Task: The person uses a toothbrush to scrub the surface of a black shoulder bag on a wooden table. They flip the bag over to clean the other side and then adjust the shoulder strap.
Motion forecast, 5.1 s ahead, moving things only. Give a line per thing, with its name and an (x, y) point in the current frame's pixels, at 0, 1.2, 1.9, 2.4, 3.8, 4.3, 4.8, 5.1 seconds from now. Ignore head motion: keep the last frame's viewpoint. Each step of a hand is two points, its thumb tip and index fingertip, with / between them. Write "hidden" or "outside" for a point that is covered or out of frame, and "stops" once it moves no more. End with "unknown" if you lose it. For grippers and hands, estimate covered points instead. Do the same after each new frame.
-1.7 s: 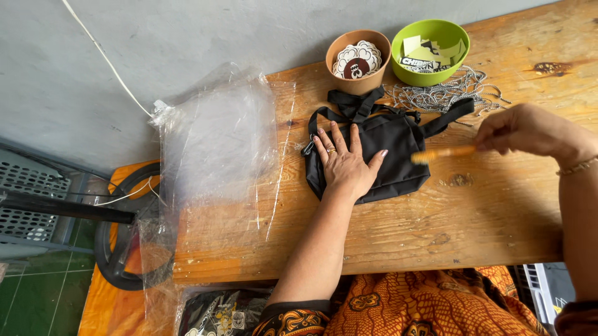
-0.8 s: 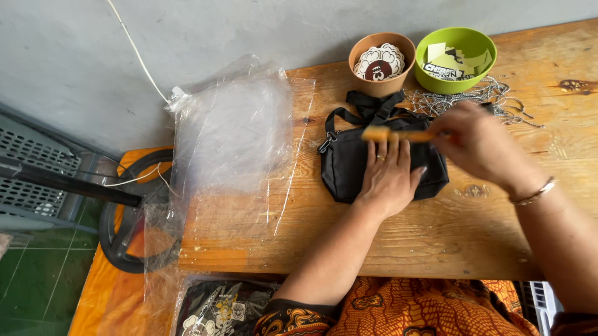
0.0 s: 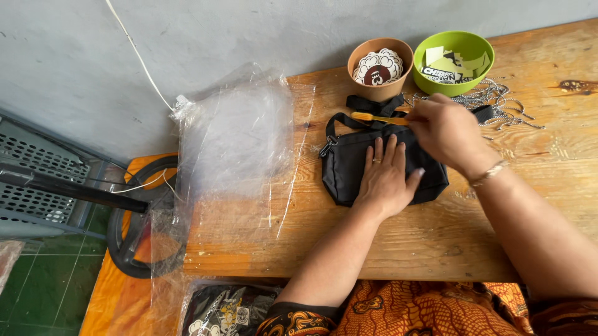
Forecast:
orange toothbrush: (388, 119) (390, 184) (443, 184) (402, 192) (404, 155) (434, 116) (415, 130) (418, 133)
left hand: (421, 173)/(402, 146) (334, 133)/(335, 124) (374, 136)/(366, 131) (380, 140)/(366, 131) (371, 134)/(356, 120) stops
right hand: (411, 127)/(411, 120) (413, 177)/(413, 183) (474, 171)/(478, 176) (425, 180)/(424, 184) (432, 157)/(428, 156) (455, 123)/(452, 123) (438, 137)/(439, 133) (439, 134)/(437, 134)

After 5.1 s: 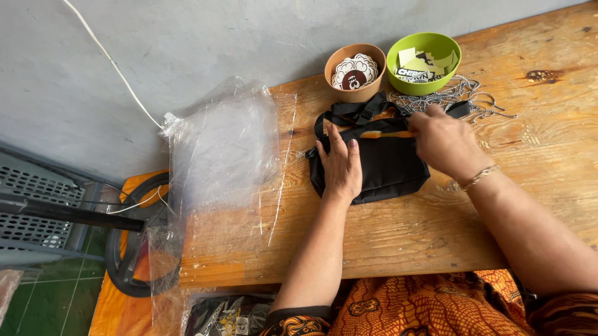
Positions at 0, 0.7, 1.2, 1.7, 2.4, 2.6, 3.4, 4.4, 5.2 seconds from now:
orange toothbrush: (397, 134) (387, 145) (403, 133) (392, 141) (369, 148) (424, 136) (410, 135) (436, 123) (402, 167)
left hand: (353, 140)/(335, 125) (355, 139)/(336, 124) (354, 137)/(335, 123) (344, 150)/(311, 131) (339, 159)/(333, 123) (341, 158)/(338, 135) (336, 166)/(338, 132) (351, 138)/(333, 129) (352, 138)/(333, 130)
right hand: (417, 133)/(415, 134) (405, 147)/(404, 146) (423, 139)/(425, 136) (411, 151)/(409, 142) (391, 154)/(384, 153) (451, 140)/(444, 136) (441, 142)/(434, 135) (462, 128)/(458, 121) (430, 165)/(422, 161)

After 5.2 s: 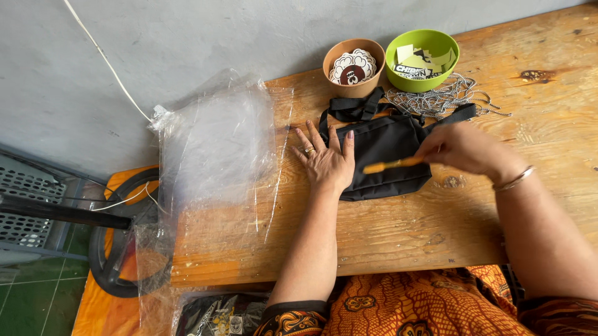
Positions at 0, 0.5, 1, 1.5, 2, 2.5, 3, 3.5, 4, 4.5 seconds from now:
orange toothbrush: (399, 163) (400, 145) (404, 118) (366, 156) (395, 130) (369, 146) (417, 146) (439, 141) (448, 103) (421, 117)
black shoulder bag: (376, 158) (375, 158) (375, 159) (373, 157) (375, 159) (372, 159) (375, 158) (377, 157) (377, 158) (385, 149)
right hand: (426, 161)/(418, 158) (423, 143)/(414, 143) (429, 126)/(424, 123) (379, 157)/(372, 156) (420, 129)/(410, 132) (381, 146)/(384, 147) (454, 139)/(440, 144) (471, 138)/(462, 136) (458, 122)/(469, 115) (418, 149)/(435, 144)

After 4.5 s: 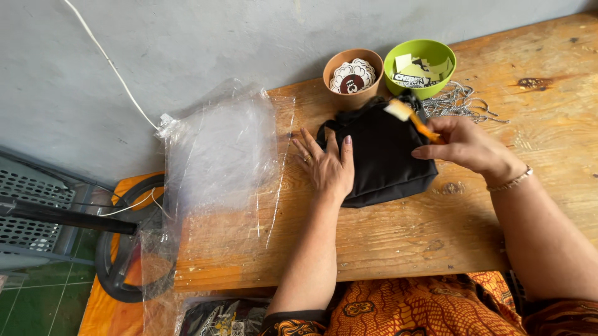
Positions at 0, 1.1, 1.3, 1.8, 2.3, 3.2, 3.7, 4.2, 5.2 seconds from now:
orange toothbrush: (418, 123) (375, 148) (415, 97) (393, 129) (395, 107) (390, 145) (398, 127) (407, 142) (383, 127)
black shoulder bag: (383, 155) (380, 155) (377, 164) (385, 183) (387, 180) (376, 171) (376, 171) (377, 172) (369, 161)
left hand: (346, 139)/(330, 128) (347, 140)/(324, 110) (336, 147)/(328, 121) (342, 151)/(333, 158) (341, 146)/(332, 146) (331, 145)/(319, 141) (359, 140)/(341, 127) (366, 160)/(345, 138) (357, 147)/(326, 126)
right hand: (416, 155)/(432, 149) (366, 159)/(364, 140) (414, 116)/(419, 115) (406, 148)/(414, 132) (404, 124)/(408, 121) (421, 142)/(414, 143) (424, 124)/(422, 123) (425, 139)/(429, 138) (405, 130)/(410, 131)

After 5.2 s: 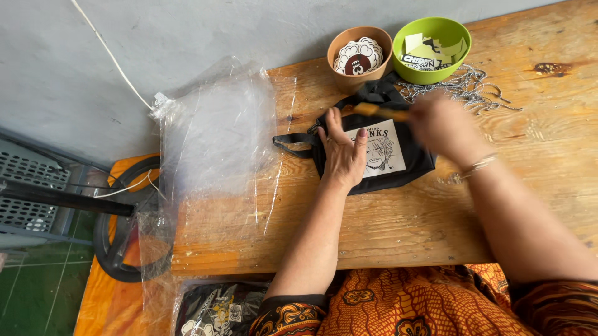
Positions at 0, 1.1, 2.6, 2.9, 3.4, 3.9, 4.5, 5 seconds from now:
orange toothbrush: (390, 113) (397, 97) (373, 163) (425, 158) (423, 163) (443, 110) (450, 103) (415, 143)
left hand: (362, 133)/(329, 110) (342, 126)/(311, 108) (350, 129)/(347, 123) (350, 128)/(346, 122) (349, 128)/(347, 122) (357, 141)/(346, 119) (358, 143)/(346, 120) (356, 137)/(346, 120)
right hand: (412, 116)/(418, 118) (432, 103)/(432, 96) (384, 162)/(384, 165) (457, 150)/(457, 150) (452, 155)/(452, 158) (471, 114)/(476, 113) (476, 110)/(481, 108) (446, 143)/(448, 143)

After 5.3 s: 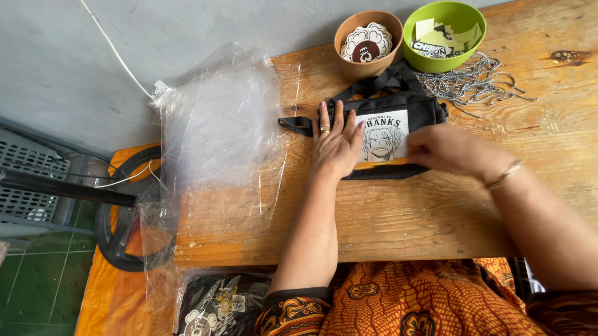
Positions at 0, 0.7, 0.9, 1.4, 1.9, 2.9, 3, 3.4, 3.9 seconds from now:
orange toothbrush: (388, 162) (431, 119) (449, 75) (474, 107) (479, 130) (535, 136) stops
black shoulder bag: (383, 137) (382, 137) (381, 139) (380, 138) (381, 138) (385, 143) (386, 144) (392, 144) (396, 145)
left hand: (363, 124)/(353, 110) (378, 142)/(351, 110) (377, 143)/(350, 110) (379, 143)/(343, 107) (361, 117)/(351, 111) (364, 108)/(355, 105) (366, 111)/(356, 103) (366, 115)/(353, 97) (365, 100)/(338, 105)
right hand: (415, 160)/(418, 164) (464, 116)/(463, 114) (478, 84)/(479, 85) (504, 115)/(505, 122) (500, 137)/(496, 138) (359, 101)/(333, 103) (367, 106)/(351, 106) (376, 100)/(371, 99) (388, 103)/(383, 107)

